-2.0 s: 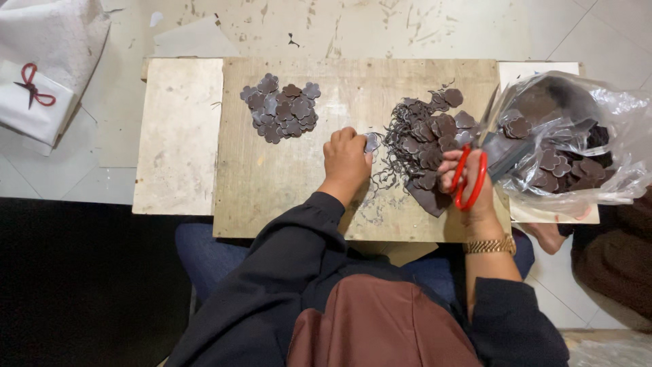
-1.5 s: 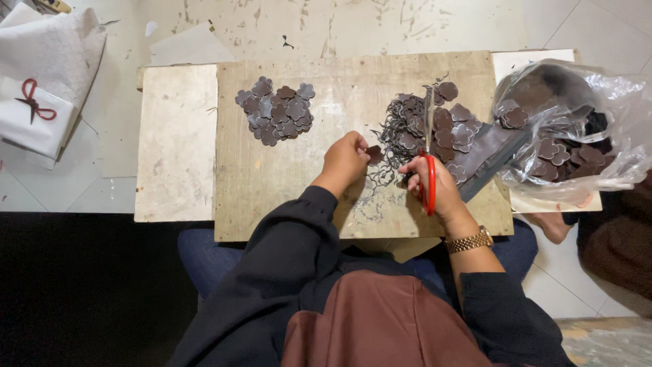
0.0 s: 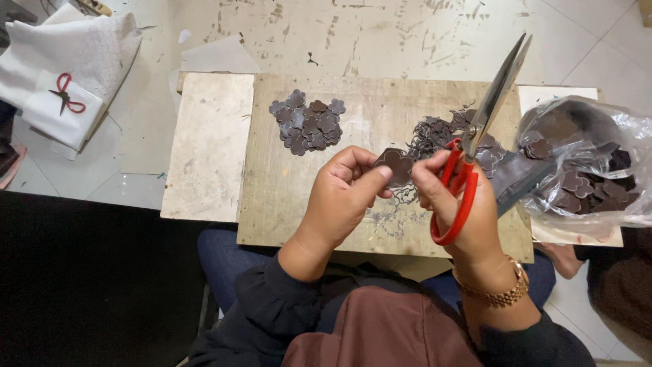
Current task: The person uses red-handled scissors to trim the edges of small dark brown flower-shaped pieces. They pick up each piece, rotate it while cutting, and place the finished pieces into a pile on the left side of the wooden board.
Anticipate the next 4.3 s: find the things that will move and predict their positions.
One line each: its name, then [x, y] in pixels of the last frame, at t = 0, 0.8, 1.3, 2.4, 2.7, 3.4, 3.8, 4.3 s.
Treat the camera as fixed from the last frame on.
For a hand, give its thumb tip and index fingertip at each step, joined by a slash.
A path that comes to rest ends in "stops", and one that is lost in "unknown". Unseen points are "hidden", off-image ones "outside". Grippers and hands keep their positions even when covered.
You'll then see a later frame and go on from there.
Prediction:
large red-handled scissors: [470, 148] [468, 155] [402, 201] stops
dark brown flower-shaped piece: [394, 166] [398, 166] [381, 150] stops
left hand: [388, 173]/[385, 167] [391, 173]/[392, 164] [377, 153]/[373, 148] [382, 156]/[372, 155] stops
right hand: [423, 175]/[430, 169] [425, 177]/[430, 168] [394, 237]/[382, 211] [402, 225]/[376, 220] [403, 222]/[376, 222] [404, 222]/[387, 229] stops

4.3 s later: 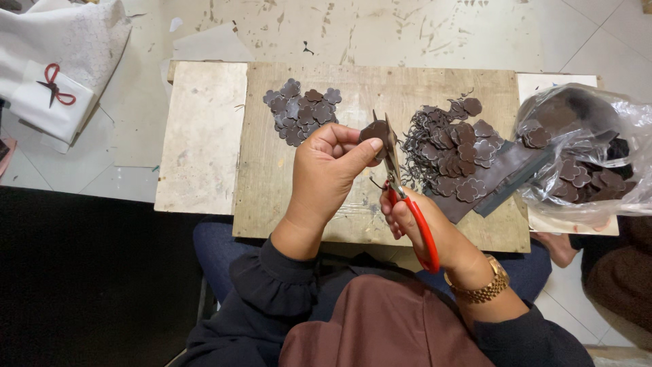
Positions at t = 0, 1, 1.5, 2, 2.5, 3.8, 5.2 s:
dark brown flower-shaped piece: [375, 139] [376, 141] [376, 144] [378, 146] [385, 148] [390, 152] [373, 147]
left hand: [373, 143]/[365, 140] [371, 145]/[364, 143] [374, 148]/[368, 144] [375, 150]/[370, 147] [383, 154]/[373, 151] [389, 159]/[381, 163] [368, 146]/[365, 150]
right hand: [398, 206]/[386, 214] [389, 206]/[387, 205] [402, 209]/[383, 197] [409, 208]/[386, 208] [412, 209]/[381, 195] [409, 199]/[386, 203] [402, 197]/[390, 210]

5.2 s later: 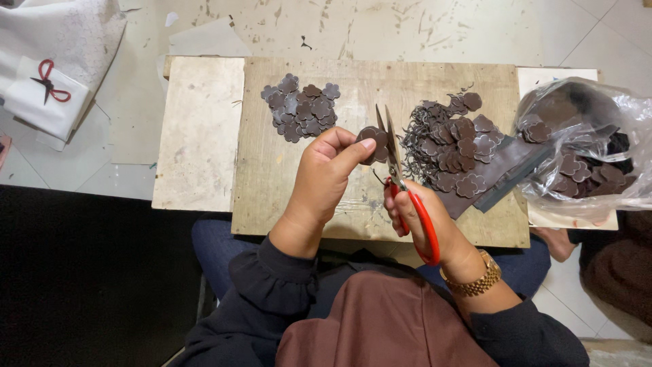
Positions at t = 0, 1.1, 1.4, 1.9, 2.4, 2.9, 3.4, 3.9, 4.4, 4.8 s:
dark brown flower-shaped piece: [373, 145] [362, 144] [359, 143] [366, 136] [371, 141] [365, 139] [367, 140] [365, 145] stops
left hand: [367, 143]/[365, 148] [357, 137]/[355, 144] [352, 134]/[352, 141] [368, 140]/[373, 142] [373, 143]/[377, 146] [366, 141]/[370, 145] [372, 142]/[376, 145] [372, 147]/[376, 148] [367, 145]/[374, 146] [364, 144]/[371, 146]
right hand: [402, 196]/[390, 208] [395, 194]/[389, 216] [392, 194]/[387, 218] [394, 194]/[384, 212] [398, 191]/[385, 212] [397, 193]/[385, 215] [393, 197]/[377, 214] [395, 198]/[381, 215] [394, 194]/[381, 213] [394, 197]/[383, 218]

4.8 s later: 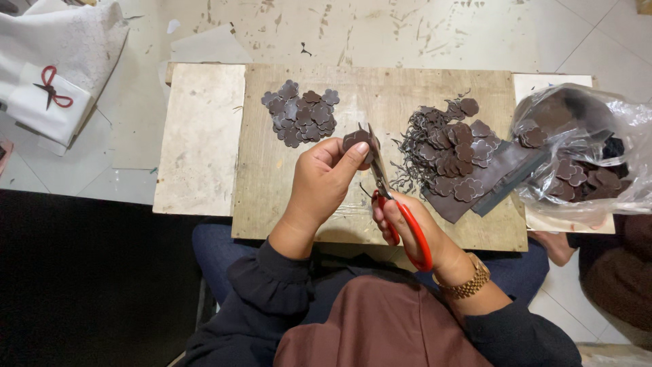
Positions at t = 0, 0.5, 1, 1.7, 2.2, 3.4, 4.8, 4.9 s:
dark brown flower-shaped piece: [358, 147] [359, 149] [361, 152] [362, 154] [362, 152] [372, 163] [383, 163] [383, 163]
left hand: [361, 148]/[368, 150] [362, 149]/[367, 157] [364, 150]/[370, 157] [366, 154]/[373, 159] [366, 156]/[366, 157] [371, 159]/[372, 157] [378, 163]/[376, 169] [379, 163]/[376, 168]
right hand: [390, 200]/[380, 221] [386, 201]/[375, 220] [388, 200]/[379, 220] [387, 202]/[375, 214] [386, 201]/[376, 217] [394, 208]/[369, 211] [401, 197]/[377, 212] [400, 197]/[379, 213]

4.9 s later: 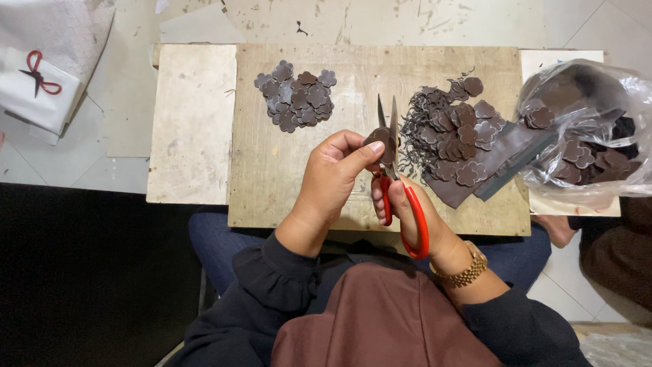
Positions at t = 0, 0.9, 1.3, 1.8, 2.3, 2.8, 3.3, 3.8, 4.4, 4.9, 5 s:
dark brown flower-shaped piece: [380, 146] [372, 144] [369, 143] [360, 142] [363, 130] [363, 135] [361, 133] [354, 131] [359, 132] stops
left hand: [376, 146]/[373, 152] [365, 139]/[366, 143] [361, 134]/[364, 140] [354, 132]/[354, 138] [367, 138]/[372, 138] [366, 141]/[370, 141] [361, 138]/[367, 144] [350, 130]/[355, 140] [359, 134]/[367, 139] stops
right hand: [398, 181]/[376, 198] [396, 182]/[383, 204] [397, 183]/[383, 206] [389, 184]/[382, 209] [392, 181]/[380, 203] [392, 183]/[379, 204] [391, 182]/[381, 206] stops

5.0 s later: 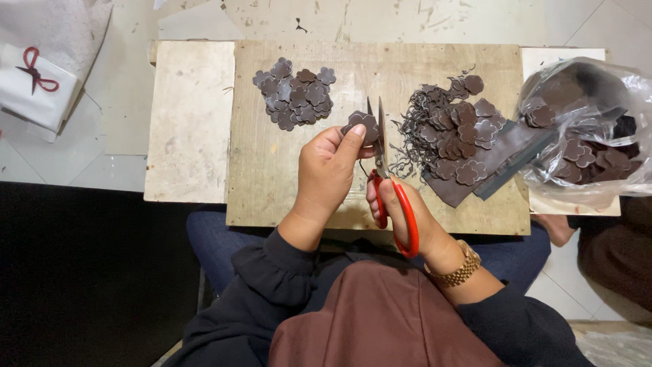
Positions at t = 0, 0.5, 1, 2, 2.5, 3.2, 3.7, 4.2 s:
dark brown flower-shaped piece: [362, 127] [355, 128] [359, 127] [354, 133] [356, 135] [356, 135] [356, 140] [363, 145]
left hand: [359, 128]/[370, 136] [354, 128]/[362, 138] [360, 135]/[368, 134] [355, 140]/[361, 148] [356, 141]/[362, 150] [357, 141]/[364, 150] [357, 145]/[359, 148] [362, 148]/[365, 147]
right hand: [387, 180]/[371, 201] [385, 187]/[376, 207] [388, 182]/[376, 206] [386, 190]/[378, 208] [386, 192]/[367, 202] [387, 190]/[372, 208] [383, 191]/[367, 208] [390, 195]/[364, 207]

